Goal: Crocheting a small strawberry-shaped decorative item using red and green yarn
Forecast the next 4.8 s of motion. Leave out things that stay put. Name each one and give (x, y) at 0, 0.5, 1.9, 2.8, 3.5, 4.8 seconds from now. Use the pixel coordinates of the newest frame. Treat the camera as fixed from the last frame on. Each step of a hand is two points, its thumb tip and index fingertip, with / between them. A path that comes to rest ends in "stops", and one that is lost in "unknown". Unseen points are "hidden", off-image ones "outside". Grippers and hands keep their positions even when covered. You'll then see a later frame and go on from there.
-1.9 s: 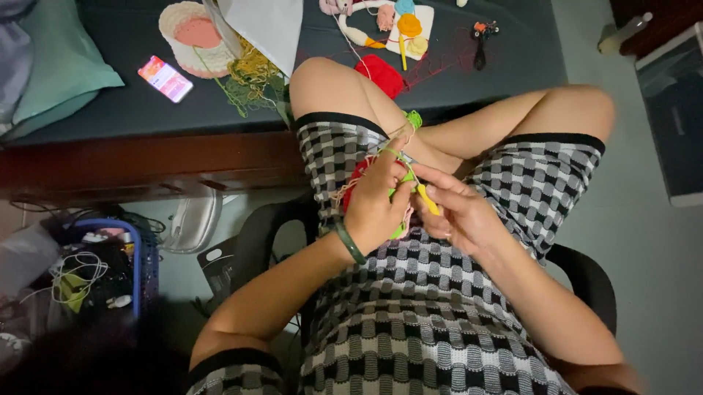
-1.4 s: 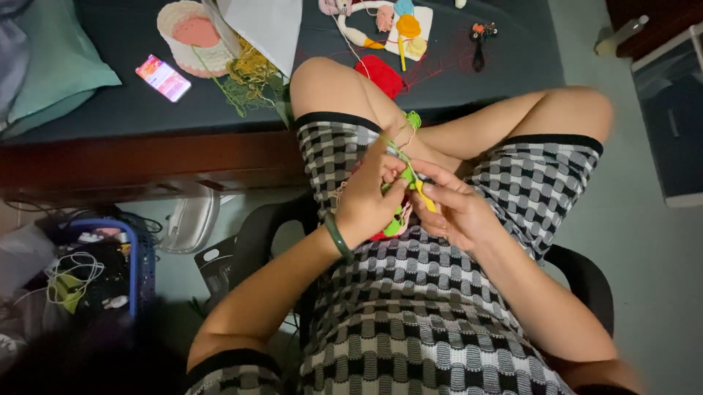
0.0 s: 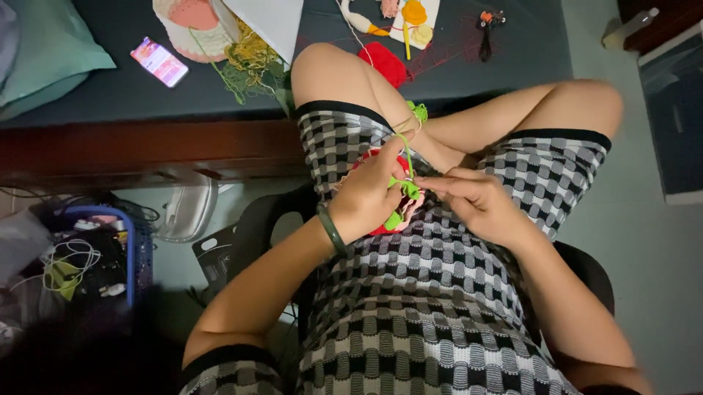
red and green crocheted strawberry piece: (393, 202) (395, 200) (389, 195) (398, 197) (390, 209) (374, 220)
left hand: (397, 189)/(403, 141) (396, 192)/(402, 148) (404, 191)/(410, 151) (408, 175)/(403, 117) (381, 191)/(418, 136) (399, 193)/(433, 161)
right hand: (448, 193)/(420, 184) (459, 206)/(424, 191) (439, 201)/(419, 197) (436, 188)/(422, 174) (433, 205)/(422, 193) (429, 208)/(416, 195)

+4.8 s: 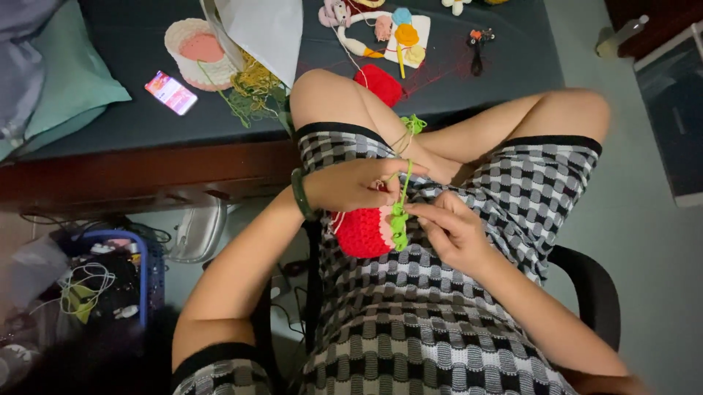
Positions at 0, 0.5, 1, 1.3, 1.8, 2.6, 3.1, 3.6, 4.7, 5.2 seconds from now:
red and green crocheted strawberry piece: (370, 229) (370, 231) (371, 231) (370, 232) (371, 233) (387, 177) (392, 176) (409, 191) (404, 208) (391, 204)
yellow-handled crochet hook: hidden hidden hidden hidden hidden (426, 206) hidden hidden (425, 191) (433, 175)
small green yarn bundle: (414, 125) (414, 125) (414, 125) (414, 125) (414, 125) (414, 125) (414, 125) (446, 131) (452, 162) (452, 162)
left hand: (392, 203)/(423, 171) (388, 201)/(417, 161) (389, 199)/(409, 158) (389, 199)/(410, 157) (399, 191)/(421, 163) (401, 205)/(413, 163) (398, 189)/(405, 168) (394, 207)/(399, 201) (394, 185)/(393, 134) (392, 175)/(403, 110)
right hand: (424, 216)/(410, 204) (425, 218)/(411, 207) (426, 215)/(411, 203) (422, 216)/(410, 203) (421, 217)/(410, 205) (428, 210)/(416, 195) (436, 213)/(425, 199) (432, 225)/(416, 213) (433, 200)/(420, 183) (438, 177)/(426, 170)

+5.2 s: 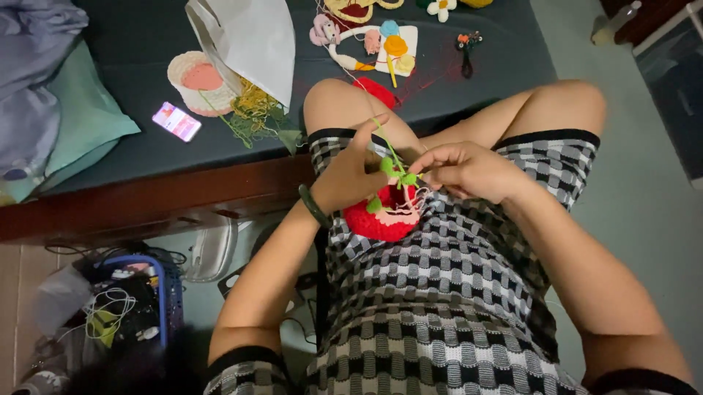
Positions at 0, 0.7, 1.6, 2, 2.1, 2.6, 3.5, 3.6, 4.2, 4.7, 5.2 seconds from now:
yellow-handled crochet hook: (423, 178) (444, 183) (428, 180) hidden hidden hidden (422, 192) (423, 192) (419, 194) (419, 193) (425, 196)
left hand: (383, 180)/(388, 118) (382, 180)/(396, 129) (379, 178)/(390, 118) (377, 179)/(388, 114) (382, 180)/(390, 116) (381, 189)/(382, 121) (379, 194)/(369, 136) (380, 196)/(370, 137) (387, 199)/(377, 142) (385, 195)/(368, 138) (385, 193)/(370, 136)
right hand: (428, 179)/(416, 173) (433, 178)/(420, 174) (427, 173)/(415, 168) (425, 171)/(406, 168) (427, 173)/(406, 171) (431, 178)/(407, 175) (424, 200)/(411, 183) (424, 202)/(413, 179) (420, 200)/(406, 183) (419, 198)/(405, 182) (442, 201)/(411, 186)

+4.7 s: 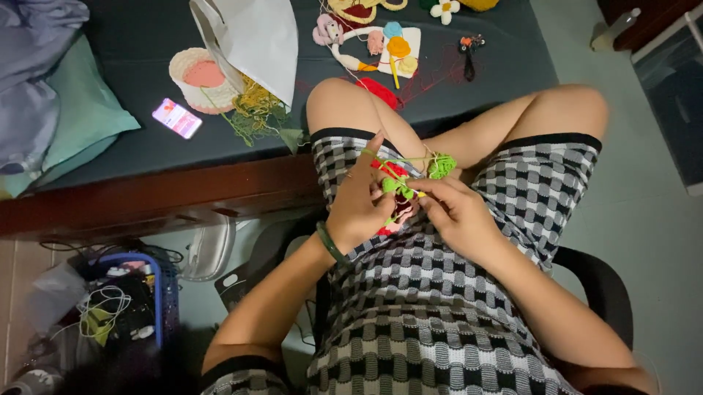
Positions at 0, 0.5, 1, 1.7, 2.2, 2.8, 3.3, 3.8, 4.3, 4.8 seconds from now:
red and green crocheted strawberry piece: (395, 199) (396, 199) (403, 202) (398, 209) (395, 213) (389, 203) (387, 212) (393, 206) (400, 208) (402, 207)
yellow-handled crochet hook: (422, 194) (428, 197) (434, 200) (432, 191) (431, 195) (425, 192) (435, 190) (435, 180) (439, 187) (444, 194)
left hand: (387, 196)/(371, 138) (388, 193)/(373, 137) (397, 199)/(400, 148) (390, 197)/(376, 134) (386, 197)/(373, 131) (381, 191)/(376, 132) (395, 202)/(420, 149) (398, 203)/(415, 170) (406, 211)/(422, 131) (409, 207)/(425, 170)
right hand: (422, 199)/(408, 183) (444, 202)/(414, 187) (449, 205)/(419, 192) (443, 196)/(422, 181) (432, 192)/(408, 174) (426, 186)/(404, 167) (443, 189)/(420, 182) (445, 181)/(422, 171) (448, 188)/(423, 179) (456, 194)/(431, 184)

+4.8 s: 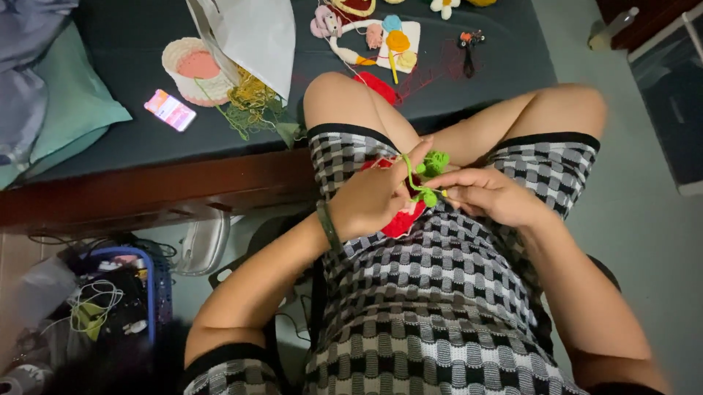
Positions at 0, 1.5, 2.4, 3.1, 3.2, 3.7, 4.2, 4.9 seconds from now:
red and green crocheted strawberry piece: (403, 206) (400, 198) (401, 203) (390, 195) (391, 195) (388, 190) stops
yellow-handled crochet hook: (445, 193) (436, 196) hidden (455, 201) (455, 201) (450, 205) stops
left hand: (411, 206)/(427, 168) (398, 195)/(408, 193) (409, 199)/(412, 194) (412, 205)/(406, 199) stops
right hand: (457, 193)/(432, 183) (445, 199)/(430, 184) (457, 197)/(435, 194) (462, 211)/(433, 202) (462, 212)/(432, 202) (457, 218)/(429, 206) stops

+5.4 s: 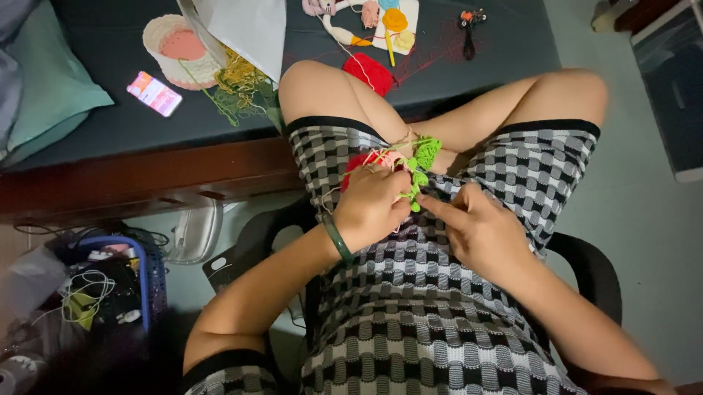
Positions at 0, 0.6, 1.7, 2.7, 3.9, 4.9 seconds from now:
red and green crocheted strawberry piece: (382, 181) (379, 179) (376, 182) (380, 195) (393, 207) (393, 208)
left hand: (405, 201)/(404, 196) (398, 202)/(392, 209) (416, 207)/(408, 192) (410, 209)/(411, 189) (409, 204)/(411, 170) (399, 181)/(403, 171)
right hand: (455, 218)/(424, 202) (445, 221)/(422, 201) (441, 214)/(422, 192) (431, 203)/(415, 183) (430, 208)/(418, 186) (426, 207)/(415, 187)

